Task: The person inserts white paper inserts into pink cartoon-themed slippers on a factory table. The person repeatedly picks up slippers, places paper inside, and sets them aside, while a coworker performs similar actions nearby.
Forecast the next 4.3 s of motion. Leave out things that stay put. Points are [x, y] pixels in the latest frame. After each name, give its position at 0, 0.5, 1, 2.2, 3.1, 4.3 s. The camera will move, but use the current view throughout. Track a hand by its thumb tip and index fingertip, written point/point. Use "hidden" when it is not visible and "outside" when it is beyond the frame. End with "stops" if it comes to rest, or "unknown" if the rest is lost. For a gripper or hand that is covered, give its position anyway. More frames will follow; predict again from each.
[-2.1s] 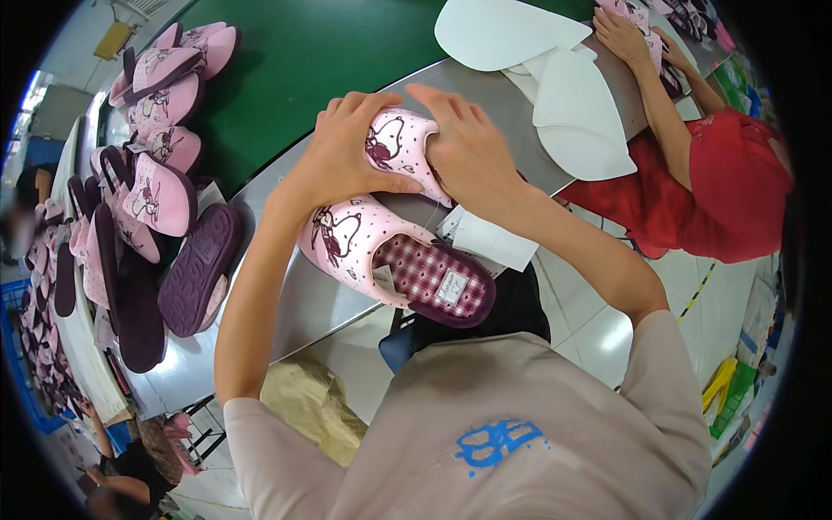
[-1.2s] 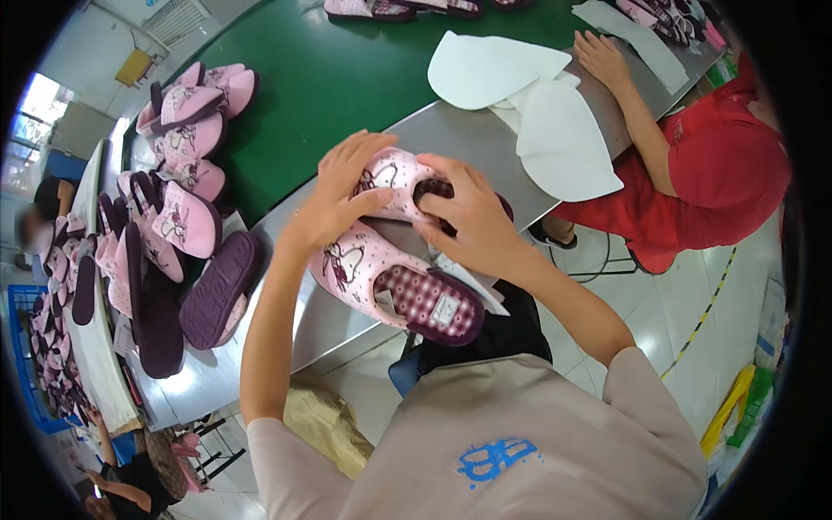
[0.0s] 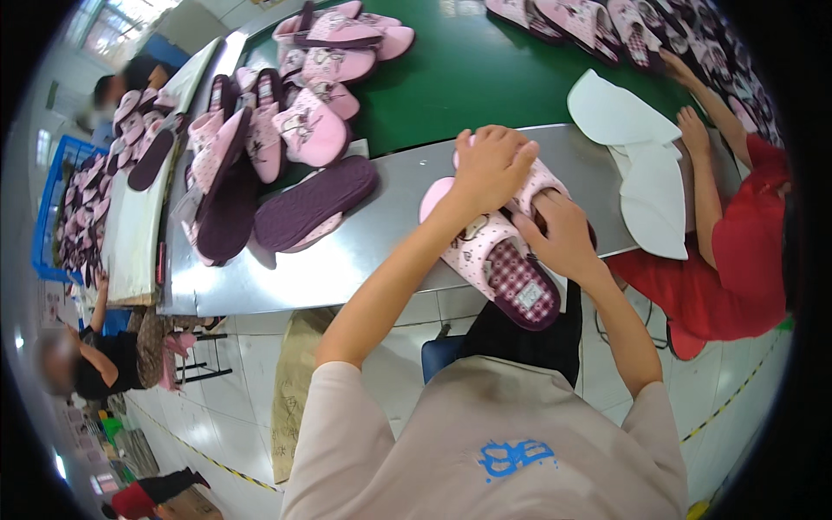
pink cartoon slipper: [536, 192] [526, 133] hidden hidden hidden hidden
pink cartoon slipper: [491, 253] [500, 187] hidden hidden hidden hidden
pink cartoon slipper: [218, 146] [218, 146] [222, 150] [488, 204] [490, 221] [518, 221]
pink cartoon slipper: hidden hidden hidden [597, 217] [562, 173] [562, 173]
white paper insert: [654, 201] [654, 201] [654, 201] [654, 201] [655, 199] [549, 297]
left hand: [531, 150]/[524, 146] [377, 135]/[372, 118] [232, 187]/[215, 198] [480, 248]/[488, 221] [511, 273]/[448, 227] [510, 277]/[490, 288]
right hand: [517, 223]/[529, 211] [547, 161]/[541, 150] [591, 109]/[591, 112] [582, 218]/[551, 206] [616, 165]/[618, 139] [580, 238]/[567, 251]

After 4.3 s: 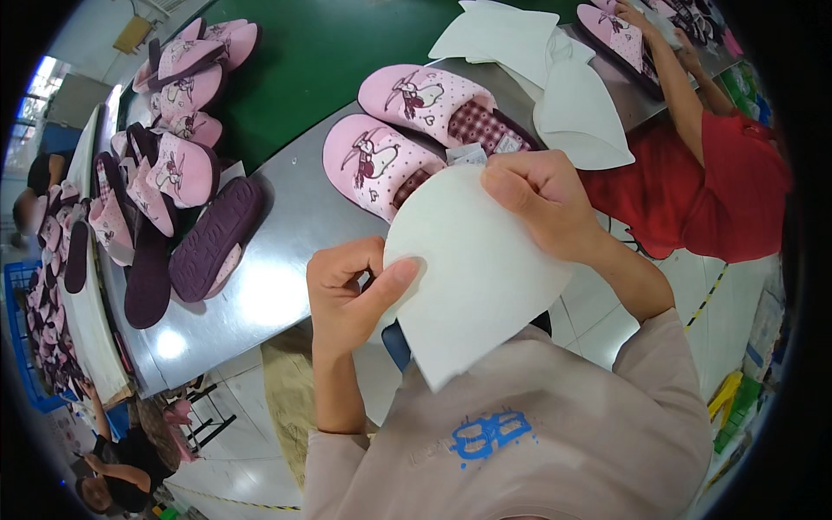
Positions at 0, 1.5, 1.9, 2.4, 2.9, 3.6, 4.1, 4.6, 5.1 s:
pink cartoon slipper: [387, 169] [387, 169] [387, 169] [387, 169] [400, 179] [403, 207] [400, 207] [403, 201] [410, 213]
white paper insert: [471, 266] [430, 334] [436, 314] [382, 297] [494, 238] [445, 200] [424, 203] [414, 188] hidden
left hand: [411, 262]/[395, 281] [478, 310]/[347, 217] [417, 287]/[389, 246] [278, 292]/[298, 236] [378, 159]/[374, 121] [394, 239]/[378, 161] [401, 234]/[382, 166] [369, 190]/[376, 162] [355, 173]/[361, 159]
right hand: [479, 192]/[474, 207] [459, 389]/[404, 325] [480, 298]/[471, 318] [508, 307]/[488, 293] [510, 267]/[522, 235] [443, 225]/[463, 198] [412, 209]/[427, 198] [432, 237]/[433, 200] [400, 251]/[417, 228]

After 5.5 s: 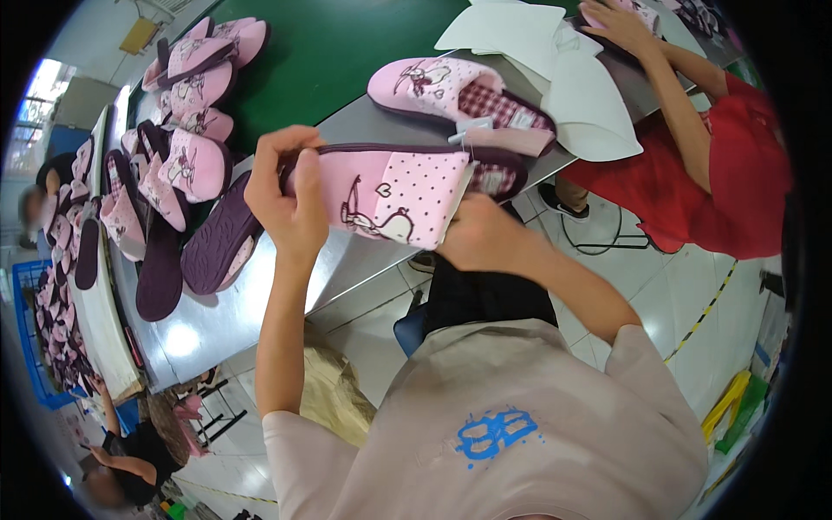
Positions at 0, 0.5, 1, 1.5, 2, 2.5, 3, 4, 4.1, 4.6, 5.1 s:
pink cartoon slipper: [397, 192] [409, 205] [408, 218] [408, 200] [428, 214] [422, 219] [403, 212] stops
white paper insert: hidden [587, 107] [587, 107] [587, 107] [580, 104] [576, 105] [479, 211] [312, 264] [305, 273] [262, 325] [285, 280]
left hand: [301, 151]/[314, 138] [380, 254]/[372, 185] [350, 238]/[353, 197] [330, 149]/[332, 164] [405, 206]/[426, 181] [413, 205]/[419, 186] [487, 343]/[399, 123] [257, 252]/[257, 167] [250, 261]/[259, 167] [250, 388]/[221, 227] [274, 298]/[281, 230]
right hand: [429, 240]/[415, 229] [395, 269]/[372, 247] [409, 268]/[398, 247] [493, 162]/[492, 144] [528, 127]/[564, 71] [595, 103]/[594, 75] [535, 165]/[496, 152] [372, 367]/[341, 293] [365, 374]/[333, 290] [336, 391]/[294, 322] [323, 355]/[291, 242]

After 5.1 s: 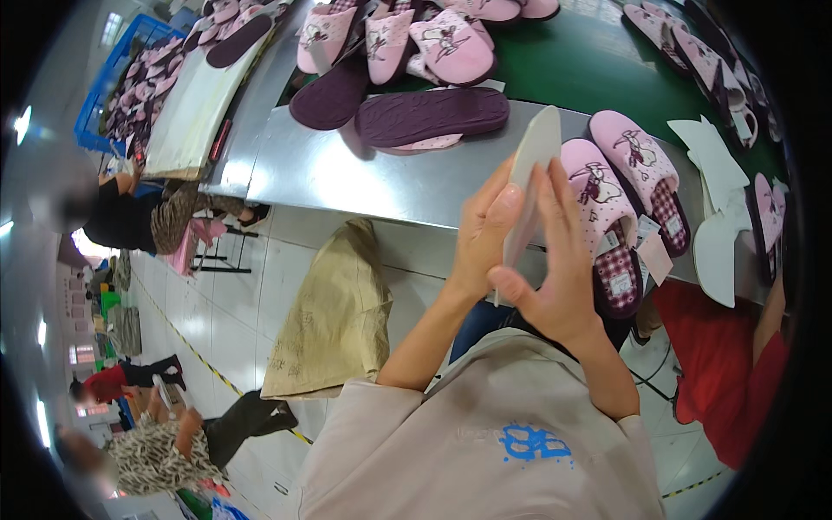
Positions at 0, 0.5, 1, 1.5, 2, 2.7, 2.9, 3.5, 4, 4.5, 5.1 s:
white paper insert: [526, 188] [510, 214] [514, 169] [667, 237] [642, 294] [664, 285] [667, 302] [690, 234] [660, 170] [664, 172] [671, 192]
white paper insert: hidden [546, 205] [726, 202] [720, 213] stops
left hand: [509, 192]/[527, 153] [502, 202]/[513, 174] [471, 167]/[475, 147] [629, 232]/[630, 201] [638, 284]/[595, 169] [621, 361]/[647, 183] [640, 324]/[628, 189] [612, 179]/[649, 132] [622, 192]/[643, 138] [622, 191]/[638, 134] [626, 192]/[646, 146]
right hand: [490, 269]/[547, 168] [548, 242]/[543, 186] [745, 239]/[746, 227] [689, 274]/[725, 251] [623, 301]/[634, 277] [643, 346]/[622, 336] [664, 349]/[652, 339] [683, 258]/[693, 243] [640, 178]/[650, 174] [638, 177]/[638, 175] [659, 209]/[666, 187]

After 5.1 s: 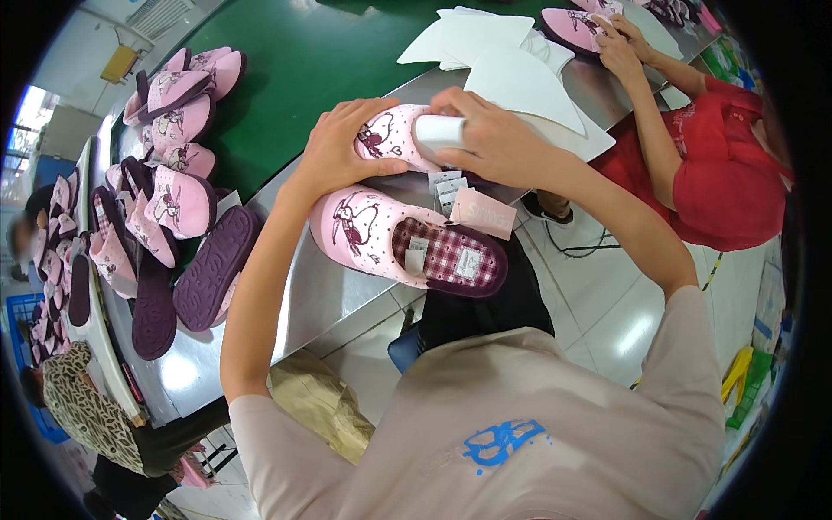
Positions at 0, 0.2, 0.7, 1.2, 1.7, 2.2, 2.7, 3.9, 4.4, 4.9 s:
pink cartoon slipper: [406, 242] [406, 242] [406, 242] [406, 242] [406, 242] [406, 242] [406, 242] [406, 242] [387, 235] outside
pink cartoon slipper: [406, 138] [406, 137] [405, 140] [397, 143] [404, 143] [394, 150] [419, 131] [410, 162] [384, 154] outside
white paper insert: [439, 134] [427, 126] [413, 125] hidden hidden hidden hidden hidden hidden hidden
left hand: [406, 170]/[392, 106] [407, 167]/[394, 105] [407, 155]/[392, 103] [388, 126]/[387, 104] [372, 116]/[375, 110] [331, 122]/[327, 135] [351, 130]/[354, 138] [354, 140]/[358, 139] [268, 181]/[262, 159] [136, 239]/[117, 231]
right hand: [449, 152]/[440, 123] [426, 145]/[424, 120] [411, 139]/[382, 113] [410, 145]/[405, 139] [438, 167]/[447, 167] [418, 203]/[410, 145] [393, 177]/[383, 133] [417, 232]/[418, 190] [405, 206]/[405, 187] outside

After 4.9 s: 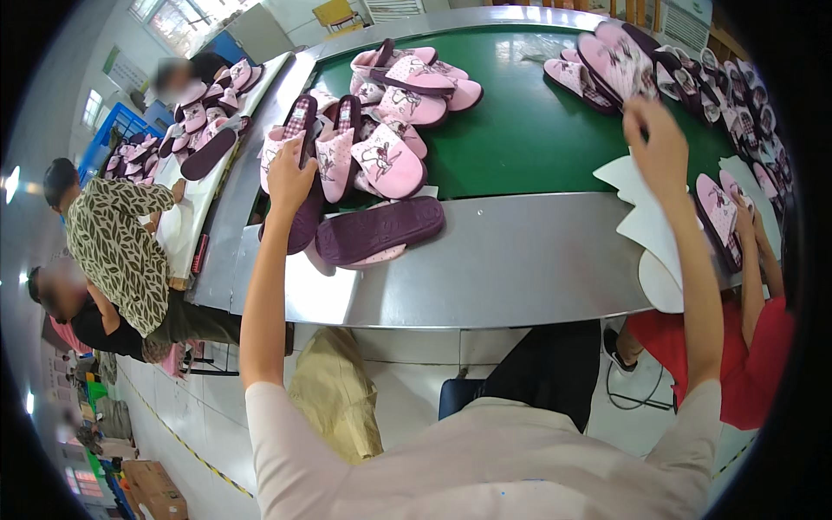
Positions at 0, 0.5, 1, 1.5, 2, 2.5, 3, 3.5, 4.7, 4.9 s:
pink cartoon slipper: [606, 65] [619, 107] [619, 107] hidden hidden hidden hidden hidden hidden hidden
pink cartoon slipper: [630, 60] [622, 83] [622, 83] hidden hidden hidden hidden hidden hidden hidden
pink cartoon slipper: [286, 146] [282, 158] [346, 135] [558, 334] [559, 329] [552, 296] [549, 286] [559, 276] stops
pink cartoon slipper: hidden hidden [378, 97] [588, 240] stops
white paper insert: [650, 224] [650, 224] [650, 224] [650, 224] [652, 229] [660, 269] [634, 306] [560, 352] [565, 374] [574, 373]
left hand: [315, 158]/[300, 140] [306, 157]/[288, 147] [342, 142]/[338, 131] [536, 315]/[536, 291] [541, 287]/[528, 286] [530, 344]/[547, 268] [525, 314]/[541, 270] [555, 407]/[552, 265] [535, 455]/[544, 294] [543, 445]/[554, 296]
right hand: [630, 122]/[630, 112] [589, 277]/[590, 269] [604, 272]/[602, 256] [599, 292]/[602, 273] [644, 237]/[655, 212] [682, 278]/[676, 266] [639, 325]/[637, 304] [577, 371]/[554, 357] [581, 378]/[561, 368] [598, 382]/[576, 374]

